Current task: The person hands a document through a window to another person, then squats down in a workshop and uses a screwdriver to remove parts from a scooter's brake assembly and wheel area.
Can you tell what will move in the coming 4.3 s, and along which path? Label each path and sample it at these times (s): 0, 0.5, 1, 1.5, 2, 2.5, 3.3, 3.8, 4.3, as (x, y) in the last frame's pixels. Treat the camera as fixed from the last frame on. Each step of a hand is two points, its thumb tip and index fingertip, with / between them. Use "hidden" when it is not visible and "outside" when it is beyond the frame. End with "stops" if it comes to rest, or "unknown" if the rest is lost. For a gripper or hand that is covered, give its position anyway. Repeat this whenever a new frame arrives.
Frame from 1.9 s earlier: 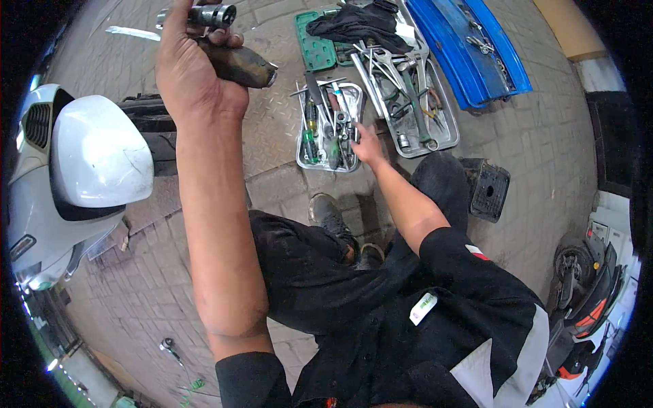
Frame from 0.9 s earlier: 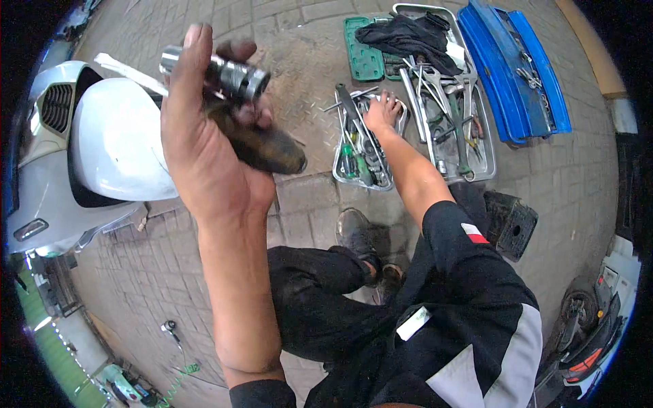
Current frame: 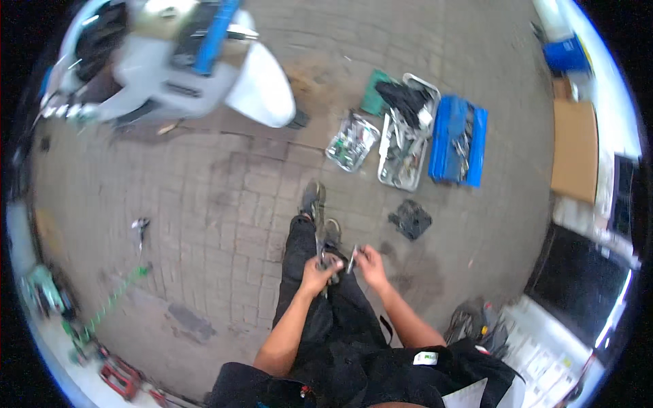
yellow-handled screwdriver: (323, 263) (205, 306) (153, 333) (92, 267) (56, 220) (36, 183) (122, 146) stops
pneumatic impact wrench: (141, 226) (141, 226) (141, 226) (141, 226) (141, 226) (141, 226) (147, 224) (142, 217) (113, 169)
L-shaped hex key: (352, 259) (231, 285) (140, 245) (93, 214) (69, 194) (94, 172) (133, 144) (137, 140) (132, 151)
green coiled air hose: (110, 302) (110, 302) (110, 302) (110, 302) (110, 302) (110, 302) (110, 302) (108, 289) (108, 213)
left hand: (341, 264)/(338, 263) (216, 317)/(211, 313) (143, 325)/(141, 323) (89, 271)/(91, 267) (51, 197)/(55, 193) (32, 188)/(35, 187) (122, 147)/(126, 142) (119, 146)/(123, 140) (122, 140)/(124, 136)
right hand: (354, 253)/(355, 255) (219, 288)/(225, 280) (133, 272)/(139, 261) (70, 227)/(72, 218) (70, 201)/(73, 201) (42, 211)/(44, 215) (152, 241)/(160, 238) (149, 231)/(156, 232) (121, 178)/(126, 173)

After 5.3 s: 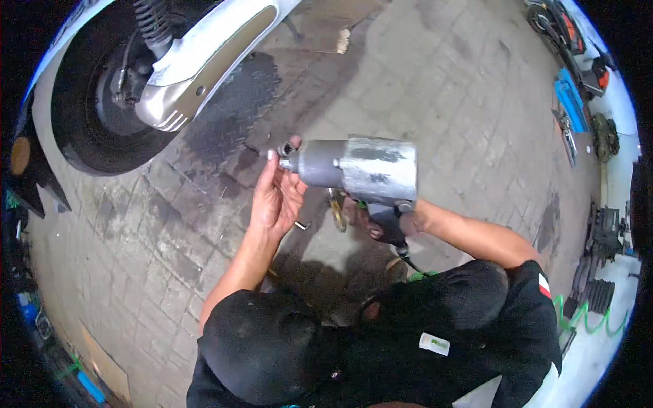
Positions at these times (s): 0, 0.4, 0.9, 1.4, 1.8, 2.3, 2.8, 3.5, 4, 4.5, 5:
pneumatic impact wrench: (362, 173) (365, 168) (363, 179) (307, 148) (285, 138) (272, 138) (269, 139) (282, 135) (366, 139) (391, 167) (390, 165)
white and beige swingarm cover: (209, 63) (209, 63) (209, 63) (209, 63) (209, 63) (209, 63) (209, 63) (209, 63) (209, 63) (209, 63) (223, 48)
steel deep socket: (287, 152) (275, 156) (256, 153) (238, 101) (217, 95) (217, 94) (212, 93) (221, 95) (333, 103) (381, 125) (373, 123)
green coiled air hose: (571, 311) (570, 305) (564, 298) (462, 238) (487, 218) (468, 236) (454, 229) (459, 232) (509, 237) (546, 207) (516, 160)
left hand: (268, 153)/(292, 141) (256, 160)/(281, 147) (251, 162)/(265, 149) (241, 111)/(254, 104) (222, 101)/(232, 98) (219, 103)/(230, 94) (216, 94)/(242, 90) (207, 87)/(216, 80) (200, 91)/(211, 81) (206, 93)/(135, 110) (206, 95)/(140, 98)
right hand: (396, 225)/(357, 208) (391, 206)/(353, 189) (387, 232)/(357, 195) (302, 179)/(303, 160) (277, 161)/(282, 159) (266, 165)/(269, 170) (258, 168)/(263, 174) (271, 161)/(271, 161) (374, 156)/(375, 142) (410, 184)/(402, 162) (279, 27)/(248, 31)

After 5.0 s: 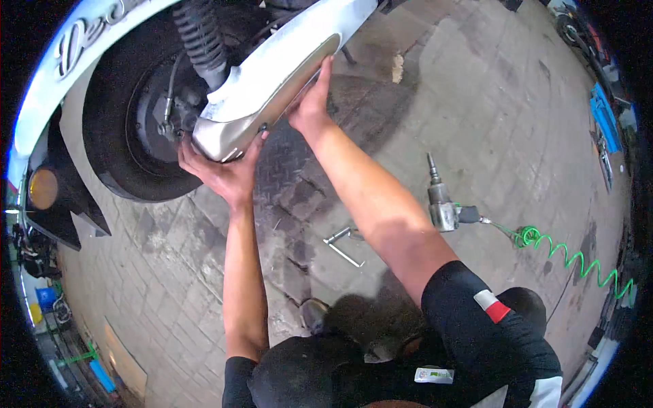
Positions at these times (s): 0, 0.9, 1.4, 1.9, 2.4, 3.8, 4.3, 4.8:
pneumatic impact wrench: (444, 207) (444, 207) (444, 207) (438, 210) (413, 222) (388, 265) (301, 235) (281, 162)
white and beige swingarm cover: (278, 84) (336, 123) (408, 126) (400, 124) stops
steel deep socket: (339, 235) (339, 235) (339, 235) (339, 235) (339, 235) (293, 232) (248, 169) (222, 106)
green coiled air hose: (576, 261) (576, 261) (576, 261) (617, 259) (567, 245) (478, 327) (366, 357) (316, 255)
left hand: (261, 134)/(189, 133) (306, 187)/(248, 187) (379, 141)/(334, 135) (367, 261)/(365, 248) (400, 247)/(371, 205) (284, 240)/(299, 224) (246, 188)/(263, 163) (211, 122)/(229, 106)
right hand: (335, 62)/(299, 62) (376, 136)/(348, 125) (426, 162)/(421, 155) (461, 223)/(446, 197) (460, 229)/(439, 218) (428, 300)/(410, 277) (356, 271)/(333, 213) (293, 199)/(289, 182)

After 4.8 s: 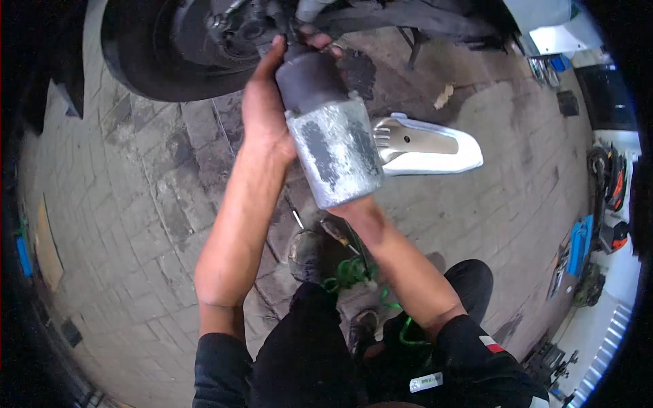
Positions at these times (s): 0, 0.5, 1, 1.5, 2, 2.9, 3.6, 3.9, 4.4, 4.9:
pneumatic impact wrench: (326, 133) (275, 133) (284, 137) (289, 138) (290, 135) (329, 182) (417, 190) (431, 185) (448, 188) (422, 196)
steel deep socket: hidden (376, 244) (376, 244) (376, 244) (376, 244) (376, 244) (376, 244) (376, 244) (376, 244) (295, 152)
steel deep socket: (292, 33) (279, 37) (278, 36) (278, 37) (272, 39) (267, 89) (305, 172) (338, 184) stops
green coiled air hose: (372, 286) (397, 216) (402, 203) hidden hidden (478, 143) (399, 296) (403, 298) (376, 305) (378, 300)
left hand: (272, 42)/(306, 39) (260, 28)/(296, 31) (267, 29)/(295, 27) (265, 26)/(280, 25) (264, 23)/(269, 26) (245, 62)/(265, 67) (308, 174)/(304, 170) (331, 176)/(324, 172) (349, 201)/(358, 189) (270, 152)/(283, 143)
right hand: (309, 171)/(311, 150) (264, 175)/(273, 130) (270, 168)/(277, 130) (277, 162)/(294, 133) (281, 170)/(300, 132) (333, 188)/(327, 171) (388, 224)/(379, 204) (400, 219)/(393, 197) (419, 221)/(411, 195) (395, 235)/(382, 208)

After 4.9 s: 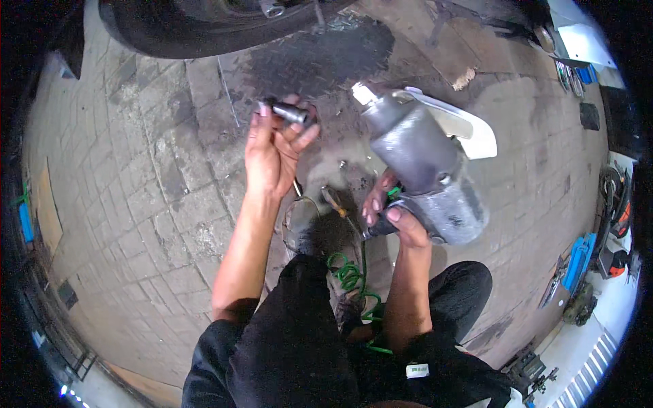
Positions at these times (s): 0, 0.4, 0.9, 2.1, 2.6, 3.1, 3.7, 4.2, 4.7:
pneumatic impact wrench: (426, 175) (362, 177) (333, 116) (293, 99) (288, 96) (257, 100) (267, 126) (423, 169) (437, 205)
steel deep socket: (289, 111) (204, 119) (237, 20) (222, 5) (226, 4) (216, 2) (232, 31) (428, 106) (461, 196)
green coiled air hose: (358, 289) (350, 295) (337, 282) (320, 253) (322, 246) hidden hidden (369, 297) (367, 312)
left hand: (266, 112)/(282, 104) (201, 118)/(220, 102) (239, 33)/(270, 26) (212, 13)/(238, 2) (215, 5)/outside outside outside (327, 142)/(324, 141) (346, 192)/(348, 178)
right hand: (392, 215)/(381, 183) (326, 228)/(322, 196) (281, 155)/(289, 135) (251, 129)/(258, 101) (251, 126)/(263, 103) (238, 135)/(259, 93) (255, 164)/(277, 124) (398, 186)/(420, 169) (427, 214)/(445, 212)

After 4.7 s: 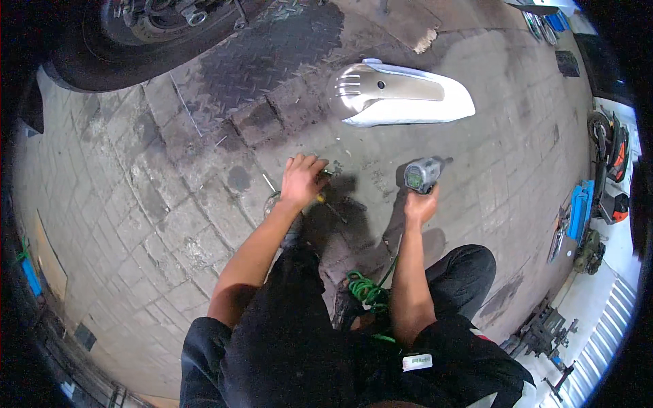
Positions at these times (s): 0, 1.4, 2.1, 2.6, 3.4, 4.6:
pneumatic impact wrench: (422, 174) (401, 174) stops
steel deep socket: (446, 161) hidden hidden hidden (448, 177) (448, 177)
green coiled air hose: (369, 296) (355, 293) stops
left hand: (324, 177)/(323, 163) (135, 17)/outside (131, 24)/outside (127, 17)/outside (110, 30)/outside (113, 34)/outside
right hand: (413, 185)/(432, 181) (418, 176)/(429, 135) (408, 188)/(413, 143) (408, 196)/(408, 154) (405, 201)/(403, 161) (399, 211)/(390, 167)

